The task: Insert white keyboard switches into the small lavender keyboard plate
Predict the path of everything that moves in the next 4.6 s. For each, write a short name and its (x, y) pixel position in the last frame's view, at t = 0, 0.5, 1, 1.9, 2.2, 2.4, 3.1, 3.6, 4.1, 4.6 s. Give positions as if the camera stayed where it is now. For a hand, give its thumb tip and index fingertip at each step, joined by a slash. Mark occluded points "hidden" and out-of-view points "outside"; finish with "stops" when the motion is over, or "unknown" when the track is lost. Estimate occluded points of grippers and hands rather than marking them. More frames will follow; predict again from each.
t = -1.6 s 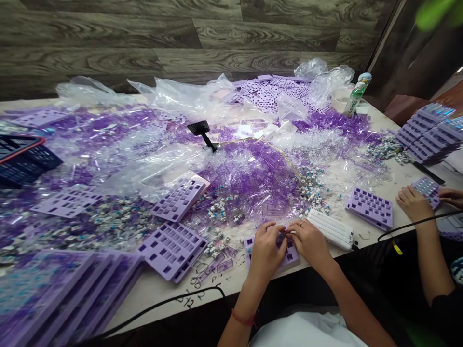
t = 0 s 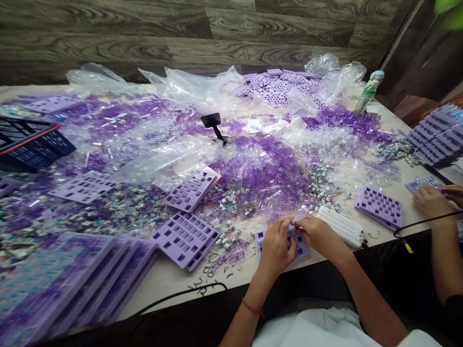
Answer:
left hand: (291, 237)/(295, 218) (279, 240)/(284, 226) (224, 261)/(227, 254) (244, 232)/(245, 226) (249, 230)/(248, 227) (251, 227)/(249, 228) (271, 237)/(267, 232) (289, 240)/(284, 228) (289, 230)/(291, 225) (291, 235)/(293, 229)
right hand: (301, 230)/(292, 228) (300, 229)/(294, 225) (301, 233)/(296, 227) (309, 236)/(302, 237) (309, 239)/(301, 240) (307, 240)/(298, 241) (296, 261)/(289, 255) (294, 240)/(288, 235) (302, 228)/(297, 226) (301, 229)/(295, 227)

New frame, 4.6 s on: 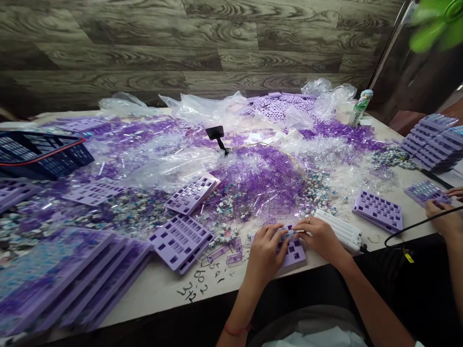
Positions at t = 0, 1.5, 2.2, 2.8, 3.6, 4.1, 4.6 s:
left hand: (286, 239)/(288, 232) (294, 233)/(293, 229) (292, 233)/(290, 231) stops
right hand: (297, 234)/(290, 231) (298, 224)/(296, 219) (297, 225)/(295, 219) (296, 233)/(293, 226) stops

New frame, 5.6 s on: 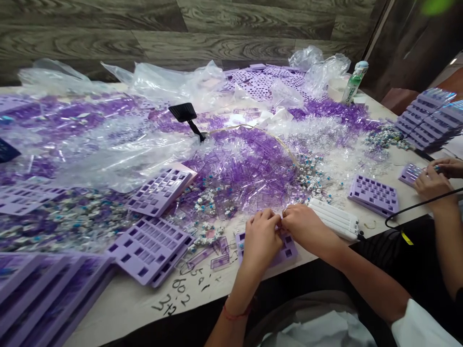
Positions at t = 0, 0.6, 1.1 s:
left hand: (275, 230)/(281, 229) (281, 225)/(277, 215) (286, 227)/(288, 213)

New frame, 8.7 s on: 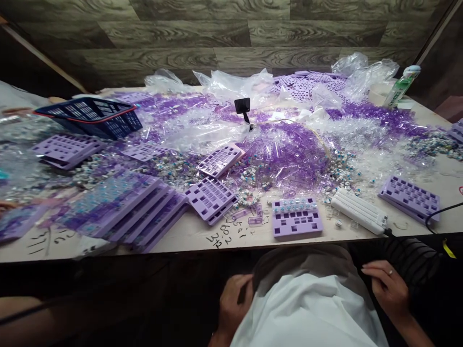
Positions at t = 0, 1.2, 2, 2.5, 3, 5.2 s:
right hand: (377, 278)/(370, 276) (300, 217)/(292, 210) (301, 218)/(292, 209) (300, 221)/(296, 220) (303, 219)/(301, 223) unknown

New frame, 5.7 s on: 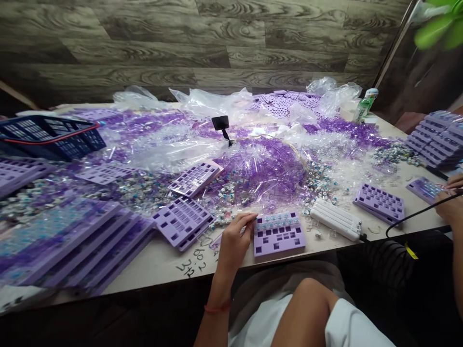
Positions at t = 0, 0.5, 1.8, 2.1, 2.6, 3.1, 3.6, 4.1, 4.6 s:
left hand: (254, 220)/(260, 215) (256, 223)/(255, 214) (253, 226)/(257, 214) (253, 226)/(257, 214) (252, 225)/(257, 216) (253, 223)/(260, 216) (253, 226)/(263, 218) (252, 227)/(263, 218) (252, 230)/(264, 221)

